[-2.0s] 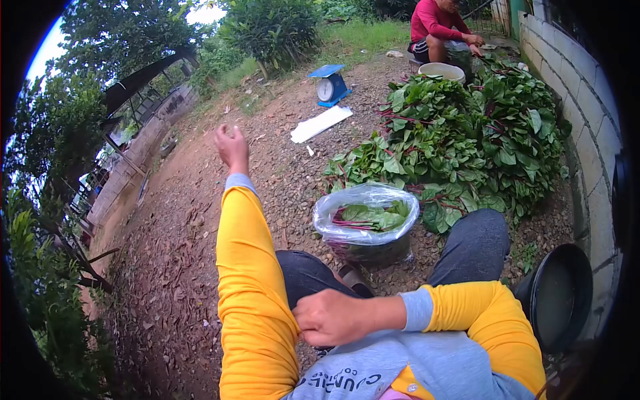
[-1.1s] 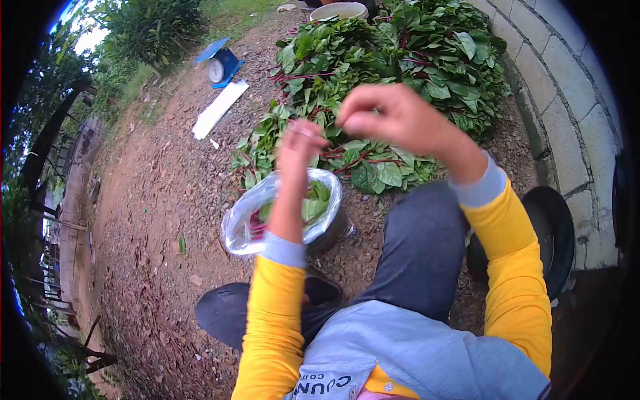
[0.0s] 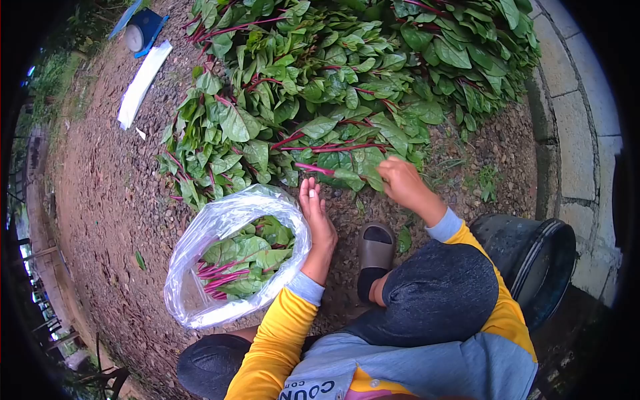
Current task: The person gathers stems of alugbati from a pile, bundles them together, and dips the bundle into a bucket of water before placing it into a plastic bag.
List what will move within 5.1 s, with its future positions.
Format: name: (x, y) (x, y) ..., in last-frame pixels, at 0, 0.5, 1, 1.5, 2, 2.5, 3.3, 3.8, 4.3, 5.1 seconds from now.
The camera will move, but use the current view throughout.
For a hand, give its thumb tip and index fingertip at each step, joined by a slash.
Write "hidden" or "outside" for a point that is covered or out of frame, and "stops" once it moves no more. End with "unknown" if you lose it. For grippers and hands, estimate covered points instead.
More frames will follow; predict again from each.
bunch of red-stemmed alugbati: (345, 174) (339, 204) (337, 208) (341, 206) (346, 200) (354, 206) (349, 200) (352, 205) stops
left hand: (310, 191)/(307, 180) (315, 192)/(322, 187) (311, 196)/(318, 188) (314, 193)/(319, 183) (318, 191)/(318, 184) (319, 193)/(320, 185) (312, 189)/(313, 181) (313, 192)/(317, 187) (314, 190)/(319, 189) (316, 187)/(317, 180)
right hand: (379, 183)/(380, 176) (371, 164)/(370, 161) (356, 152)/(355, 146) (355, 185)/(357, 180) (355, 200)/(356, 195) (333, 148)/(333, 142) (357, 196)/(356, 193) (329, 132)/(329, 128) (347, 153)/(344, 147) (369, 209)/(372, 204)

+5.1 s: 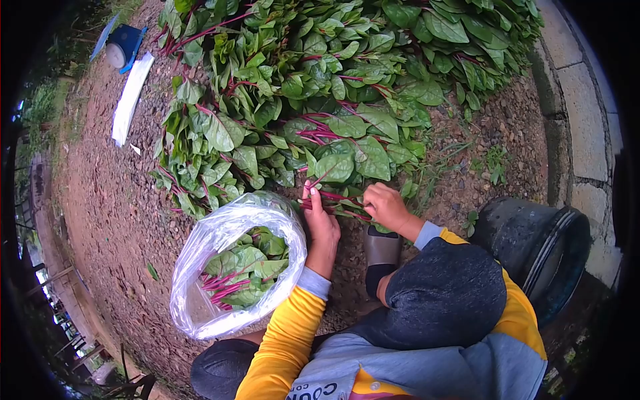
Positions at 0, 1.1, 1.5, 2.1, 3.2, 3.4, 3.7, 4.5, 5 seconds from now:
left hand: (309, 189)/(311, 180) (315, 188)/(316, 189) (313, 185)/(318, 185) (320, 180)/(317, 170) (315, 182)/(312, 172) (316, 187)/(316, 180) (321, 197)/(325, 191) (325, 188)/(323, 183) (327, 193)/(327, 191)
right hand: (368, 207)/(371, 202) (335, 137)/(331, 129) (335, 138)/(334, 128) (331, 190)/(334, 182) (342, 188)/(348, 179) (341, 199)/(348, 192) (340, 146)/(343, 139) (358, 197)/(361, 192) (354, 167)/(353, 168)

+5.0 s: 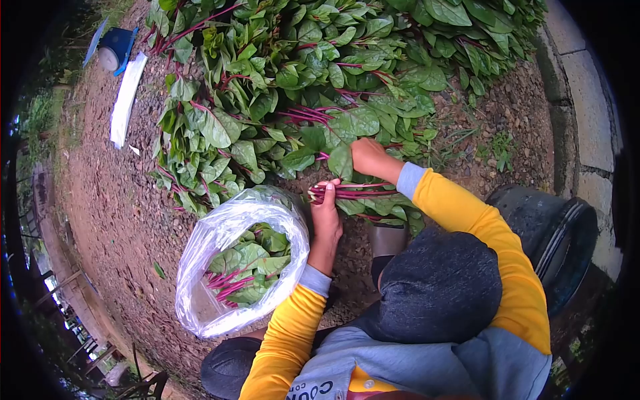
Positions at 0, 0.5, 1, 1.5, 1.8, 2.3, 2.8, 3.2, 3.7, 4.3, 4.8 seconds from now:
right hand: (356, 156)/(355, 158) (392, 107)/(396, 112) (352, 173)/(354, 163) (344, 205)/(344, 197) (334, 162)/(337, 159) (346, 144)/(345, 139) (363, 178)/(364, 173) (359, 187)/(359, 182) (323, 123)/(325, 115) (320, 124)/(323, 118) (309, 117)/(314, 115)

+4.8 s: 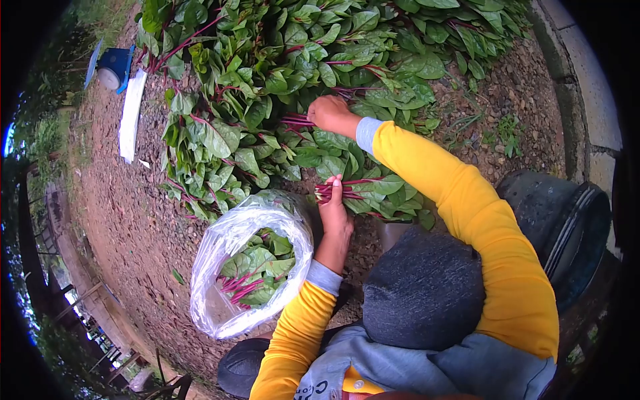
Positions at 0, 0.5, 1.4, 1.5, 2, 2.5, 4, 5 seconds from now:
right hand: (307, 119)/(312, 115) (318, 120)/(321, 115) (325, 115)/(325, 106) (334, 120)/(336, 112) (392, 120)/(394, 114) (369, 182)/(369, 173) (346, 94)/(347, 85) (374, 106)/(379, 100)

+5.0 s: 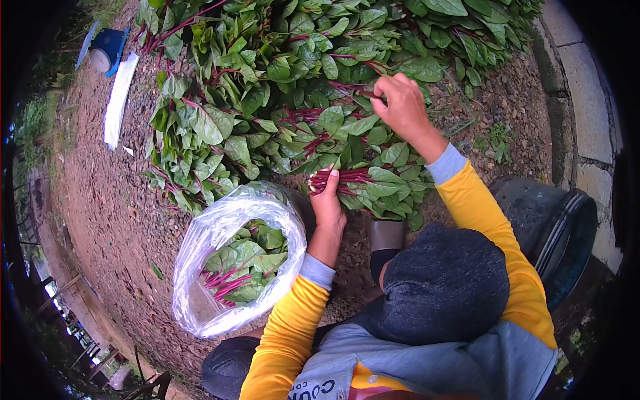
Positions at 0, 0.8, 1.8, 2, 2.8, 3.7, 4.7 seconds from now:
right hand: (376, 101)/(382, 96) (348, 176)/(352, 171) (355, 100)/(354, 94) (361, 110)/(367, 105) (342, 178)/(343, 173) (352, 116)/(353, 111) (334, 145)/(335, 141)

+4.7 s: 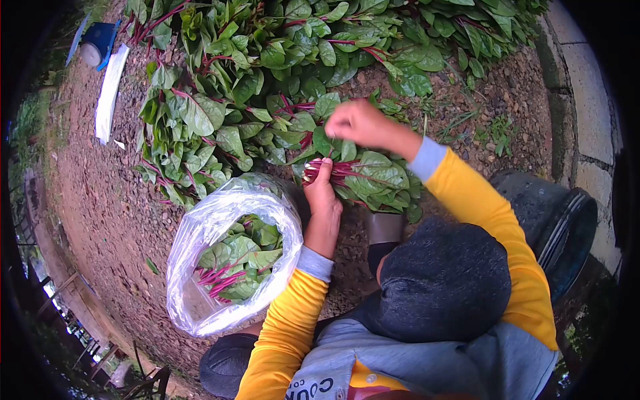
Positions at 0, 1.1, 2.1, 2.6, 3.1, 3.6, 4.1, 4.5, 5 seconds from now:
bunch of red-stemmed alugbati: (364, 178) (362, 179) (369, 179) (428, 180) hidden (575, 274) (545, 246) (531, 234) (572, 265)
left hand: (327, 159)/(321, 158) (330, 156)/(325, 154) (326, 165)/(329, 161) (412, 167)/(400, 152) (359, 234)/(342, 187) (334, 215)/(325, 181) (322, 218)/(317, 194) (328, 220)/(321, 195) (323, 229)/(318, 198)
right hand: (332, 135)/(332, 131) (351, 160)/(359, 153) (359, 214)/(349, 158) (405, 194)/(438, 162) unknown

